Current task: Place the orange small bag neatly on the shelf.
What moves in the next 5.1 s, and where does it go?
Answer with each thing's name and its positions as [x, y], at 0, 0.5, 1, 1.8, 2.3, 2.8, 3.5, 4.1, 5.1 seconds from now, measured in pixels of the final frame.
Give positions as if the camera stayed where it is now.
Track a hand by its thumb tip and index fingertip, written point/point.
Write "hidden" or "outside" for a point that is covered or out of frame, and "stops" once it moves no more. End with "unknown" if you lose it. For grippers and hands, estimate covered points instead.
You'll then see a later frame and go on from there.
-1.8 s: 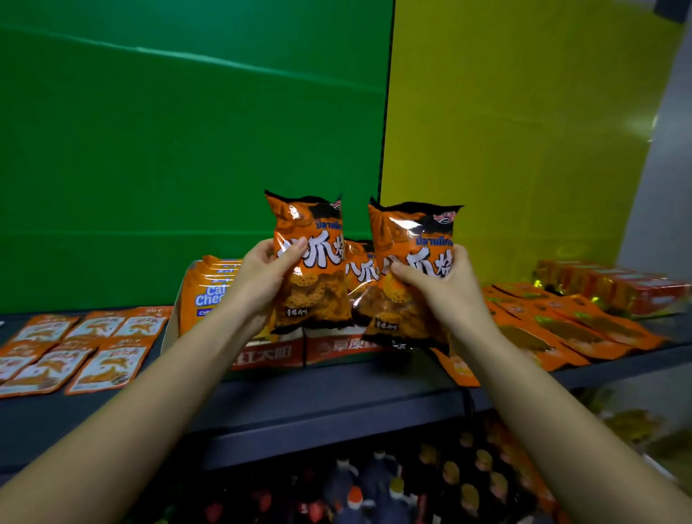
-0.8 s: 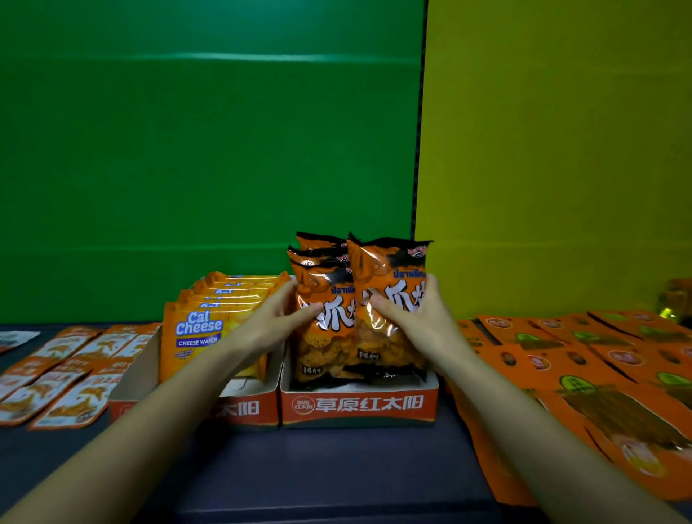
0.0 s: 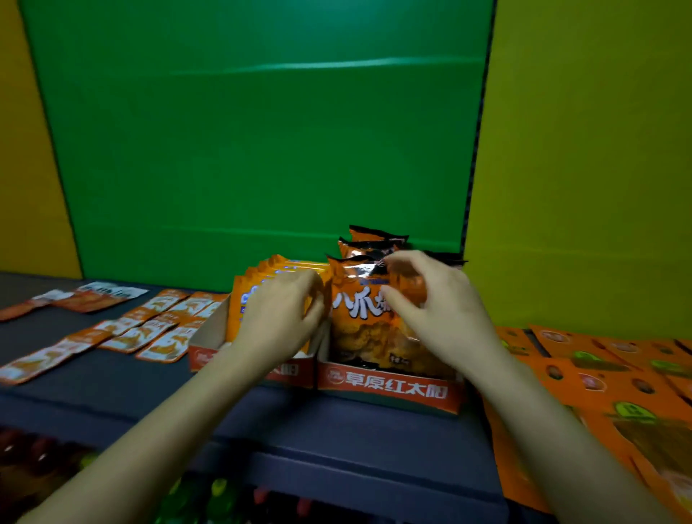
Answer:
orange and black snack bag: [419, 319] [405, 309] stops
left hand: [324, 294]/[315, 293] [1, 429]/outside outside outside outside outside outside outside outside
right hand: [379, 284]/[385, 252] [102, 389]/[100, 361] outside outside outside outside outside outside outside

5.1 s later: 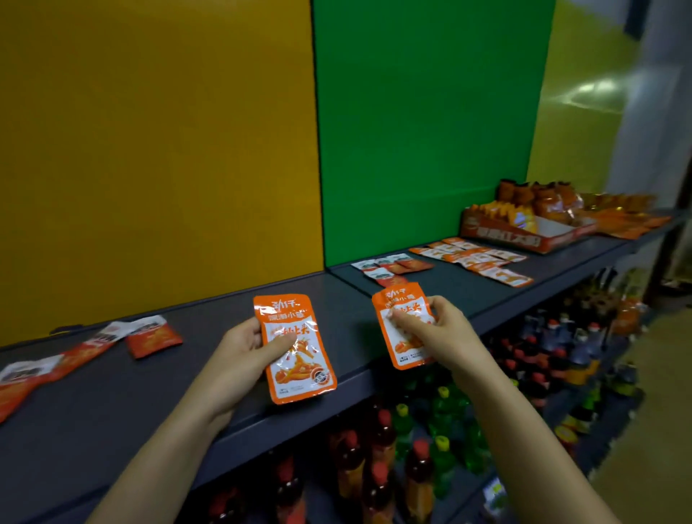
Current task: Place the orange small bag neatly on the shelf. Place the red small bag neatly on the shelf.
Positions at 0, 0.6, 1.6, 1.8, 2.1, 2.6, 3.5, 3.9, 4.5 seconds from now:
small orange and white sachet: [294, 347] [531, 289] [529, 260] [524, 265] stops
small orange and white sachet: [407, 325] [593, 288] [528, 262] [525, 265] [542, 260] hidden hidden hidden hidden
small red and white sachet: [151, 337] [151, 337] [151, 337] [151, 337] [151, 337] [151, 337] [149, 338] [150, 340] [171, 338]
bunch of small red and white sachets: [17, 384] [17, 384] [17, 384] [17, 384] [17, 384] [17, 384] [17, 384] outside outside
small red and white sachet: [10, 392] [10, 392] [10, 392] [10, 392] [10, 392] [10, 392] [10, 392] [10, 392] [22, 376]
left hand: [295, 334]/[297, 325] [529, 278]/[523, 286] [509, 247]/[507, 260] [505, 254]/[497, 264] [508, 250]/[497, 251] [478, 331]/[460, 351] [34, 464]/outside outside [23, 398]/outside
right hand: [391, 308]/[404, 309] [596, 274]/[590, 276] [533, 250]/[529, 255] [531, 253]/[531, 258] [535, 238]/[525, 232] [480, 294]/[461, 291] [169, 334]/[181, 330] [119, 334]/[163, 326] [120, 348]/[172, 321]

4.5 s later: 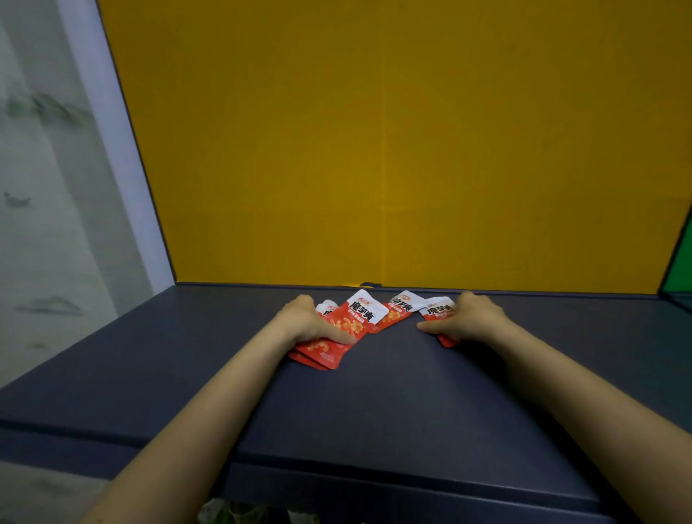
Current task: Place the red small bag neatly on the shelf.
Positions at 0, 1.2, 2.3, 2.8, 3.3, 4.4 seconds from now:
small red and white sachet: [443, 321] [518, 332] outside outside outside outside
bunch of small red and white sachets: [322, 340] [383, 317] outside outside outside outside
small red and white sachet: [395, 311] [422, 322] outside outside outside outside
small red and white sachet: [353, 319] [398, 301] outside outside outside outside
left hand: [355, 338]/[311, 312] [405, 321]/[390, 298] outside outside outside outside
right hand: [417, 320]/[457, 307] [497, 320]/[526, 318] outside outside outside outside

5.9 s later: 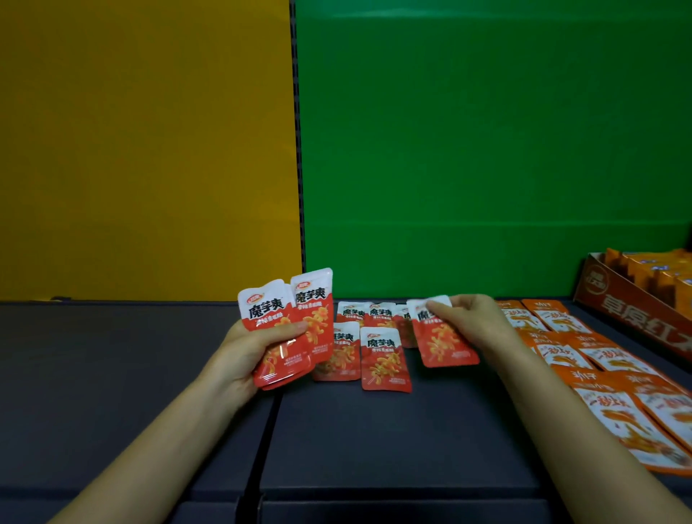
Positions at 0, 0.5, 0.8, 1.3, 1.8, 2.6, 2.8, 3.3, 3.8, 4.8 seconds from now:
bunch of small red and white sachets: [276, 334] [278, 337] [273, 337] [267, 334] [275, 338] [255, 353] [258, 353] [299, 356] [368, 359] [397, 408]
small red and white sachet: [442, 332] [431, 357] [431, 363] [435, 359] stops
small red and white sachet: [314, 316] [317, 322] [313, 319] [306, 314] [316, 323] [347, 401] [346, 409] [344, 427] stops
small red and white sachet: hidden hidden hidden hidden hidden [268, 357] [271, 357] [312, 358] [385, 359] [456, 412]
left hand: [310, 328]/[303, 310] [313, 330]/[304, 310] [310, 327]/[302, 309] [303, 325]/[294, 309] [310, 332]/[306, 312] [268, 329]/[286, 326] [270, 331]/[289, 326] [309, 336]/[319, 327] [375, 345]/[373, 318] [409, 378]/[366, 384]
right hand: [421, 303]/[427, 312] [419, 322]/[439, 324] [416, 309]/[440, 305] [335, 382]/[328, 344] [335, 339]/[326, 338] [342, 360]/[381, 380] [339, 365]/[378, 388] [328, 332]/[331, 366] [382, 336]/[381, 347] [459, 357]/[459, 330]

